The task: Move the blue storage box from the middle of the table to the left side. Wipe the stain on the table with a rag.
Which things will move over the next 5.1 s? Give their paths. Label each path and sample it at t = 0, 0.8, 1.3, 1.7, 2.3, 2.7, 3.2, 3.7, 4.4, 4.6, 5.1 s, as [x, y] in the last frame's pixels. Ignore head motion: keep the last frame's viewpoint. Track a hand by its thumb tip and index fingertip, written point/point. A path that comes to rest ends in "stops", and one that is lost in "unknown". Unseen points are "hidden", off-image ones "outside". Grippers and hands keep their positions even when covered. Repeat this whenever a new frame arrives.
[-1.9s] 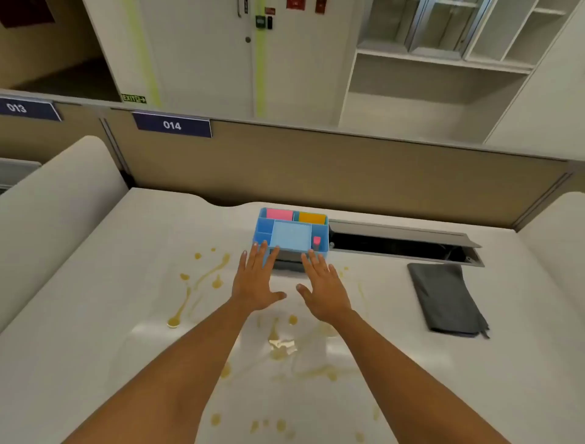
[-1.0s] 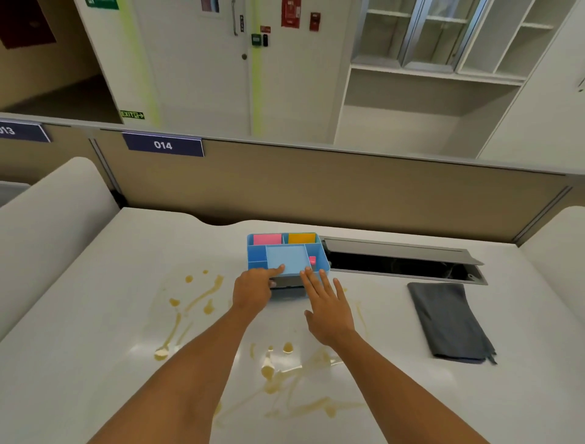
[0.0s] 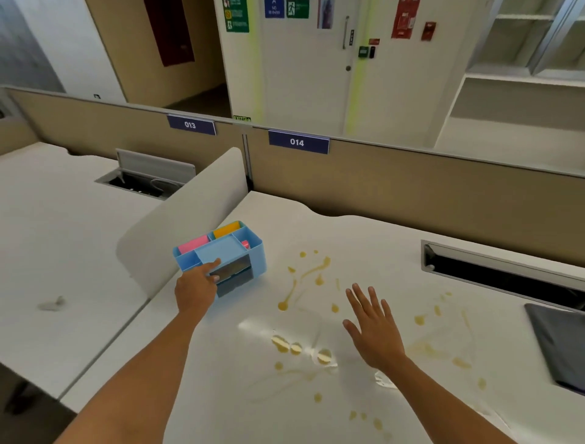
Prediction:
blue storage box: [221, 258] [210, 279] stops
dark gray rag: [562, 346] [562, 346] [562, 346] [562, 346] [562, 346] [580, 352] [579, 430] outside outside [526, 405] [538, 442]
left hand: [214, 275]/[213, 260] [204, 304]/[197, 287] [305, 303]/[292, 274] [407, 338]/[399, 304] [486, 367]/[478, 330] [496, 372]/[490, 336] [480, 393]/[474, 357] [483, 425]/[478, 384] [458, 398]/[449, 361] [455, 382]/[445, 348] [440, 378]/[432, 348]
right hand: [346, 318]/[352, 288] [346, 343]/[353, 312] [369, 343]/[379, 314] [460, 356]/[472, 332] [561, 378]/[582, 363] [581, 387]/[572, 393] outside outside [531, 405]/[540, 389] [494, 374]/[498, 358] [513, 436]/[493, 409]

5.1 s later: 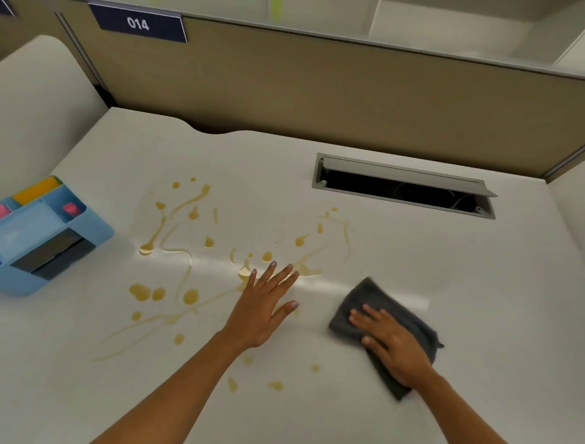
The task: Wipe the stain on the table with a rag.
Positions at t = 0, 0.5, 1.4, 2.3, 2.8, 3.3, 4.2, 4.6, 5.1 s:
dark gray rag: [386, 333] [349, 294] [321, 245] [326, 312] [350, 282] [355, 306] [294, 251] [240, 275] [255, 234]
left hand: [296, 300]/[297, 270] [290, 300]/[292, 271] [275, 285]/[274, 258] [267, 316]/[268, 284] [260, 331]/[261, 299] [249, 323]/[250, 291] [145, 299]/[147, 272] [90, 280]/[93, 259] [77, 287]/[76, 263]
right hand: [363, 335]/[351, 314] [323, 301]/[314, 282] [296, 247]/[291, 229] [306, 334]/[290, 313] [320, 286]/[315, 266] [335, 317]/[320, 299] [263, 243]/[264, 228] [210, 286]/[200, 271] [221, 230]/[223, 216]

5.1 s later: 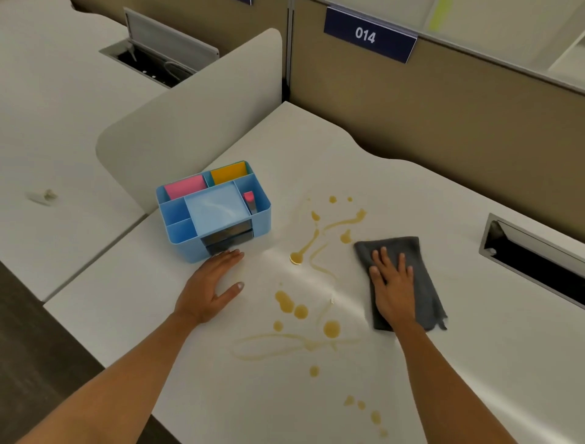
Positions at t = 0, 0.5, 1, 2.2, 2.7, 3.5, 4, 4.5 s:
dark gray rag: [400, 283] [421, 286] [392, 220] [331, 242] [369, 270] [343, 288] [331, 336] [273, 350]
left hand: [242, 280]/[240, 252] [243, 281]/[241, 249] [244, 282]/[241, 248] [242, 279]/[239, 248] [242, 280]/[239, 250] [241, 280]/[241, 251] [240, 282]/[242, 254] [238, 293]/[244, 265]
right hand: [373, 268]/[375, 252] [397, 272]/[394, 257] [370, 204]/[379, 191] [306, 240]/[303, 223] [343, 263]/[343, 246] [316, 283]/[314, 264] [311, 347]/[300, 324] [245, 374]/[236, 348]

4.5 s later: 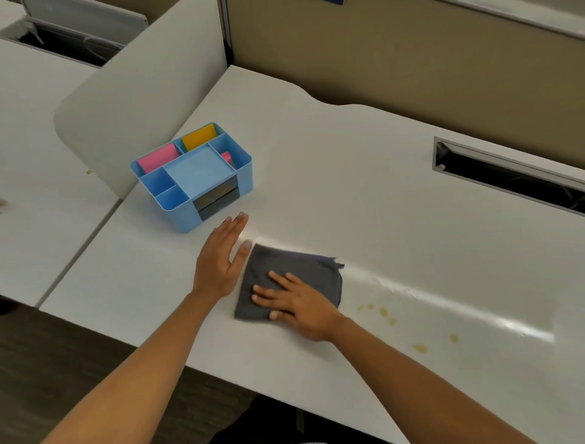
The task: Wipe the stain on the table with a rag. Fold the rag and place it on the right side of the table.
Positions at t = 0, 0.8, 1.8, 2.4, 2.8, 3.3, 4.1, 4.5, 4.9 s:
dark gray rag: [289, 284] [353, 297] [468, 325] [503, 366] [464, 298] [444, 356] [427, 302] stops
left hand: [246, 240]/[244, 217] [302, 287]/[307, 262] [365, 293]/[374, 271] [402, 307]/[407, 284] [406, 297]/[408, 273] [374, 298]/[373, 273] [377, 279]/[368, 267] [376, 272]/[366, 271] [371, 273]/[361, 273]
right hand: [270, 309]/[255, 292] [337, 318]/[323, 296] [443, 316]/[438, 293] [477, 367]/[464, 340] [435, 287]/[431, 268] [427, 372]/[408, 349] [434, 336]/[436, 323] [432, 361]/[429, 354] [443, 364]/[438, 359]

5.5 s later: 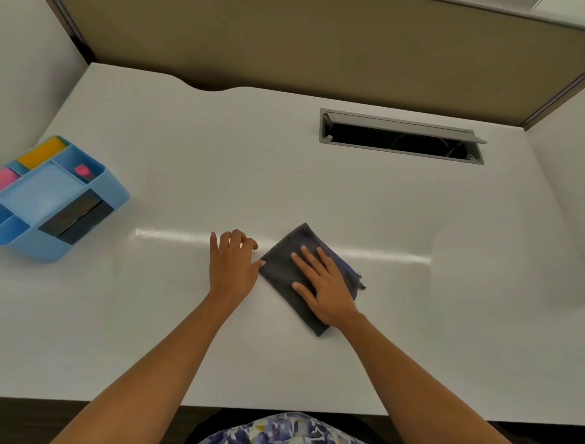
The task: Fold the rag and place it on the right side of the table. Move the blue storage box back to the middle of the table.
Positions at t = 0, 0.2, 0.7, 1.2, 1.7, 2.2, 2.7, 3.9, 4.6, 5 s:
dark gray rag: [310, 276] [312, 275] [317, 263] [318, 265] [342, 260] [415, 225] [447, 187] [444, 184] [435, 180] [435, 180]
left hand: [263, 257]/[252, 245] [265, 256]/[253, 240] [274, 246]/[262, 235] [271, 235]/[263, 232] [310, 212]/[309, 210] [391, 181]/[390, 175] [422, 145]/[418, 147] [443, 197]/[435, 170] [351, 165]/[333, 139] [217, 194]/[192, 166]
right hand: [295, 282]/[296, 253] [298, 279]/[299, 252] [323, 228]/[322, 205] [314, 221]/[314, 214] [367, 223]/[367, 222] [441, 193]/[442, 192] [469, 155]/[471, 155] [442, 183]/[448, 168] [353, 169]/[357, 147] [224, 200]/[220, 172]

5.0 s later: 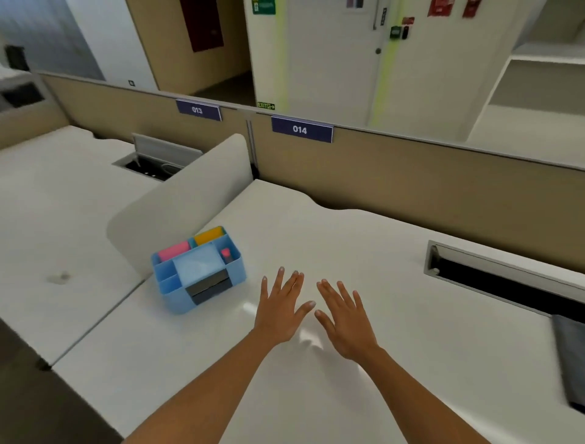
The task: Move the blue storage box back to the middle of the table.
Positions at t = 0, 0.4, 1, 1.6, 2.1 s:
blue storage box: [198, 269] [198, 269] [203, 265] [256, 261] [372, 268]
left hand: [313, 301]/[300, 270] [219, 298]/[202, 263] [187, 295]/[190, 273] [235, 289]/[242, 272] [342, 276]/[354, 267]
right hand: [317, 309]/[321, 282] [244, 297]/[247, 268] [226, 282]/[221, 261] [283, 277]/[283, 263] [391, 291]/[397, 281]

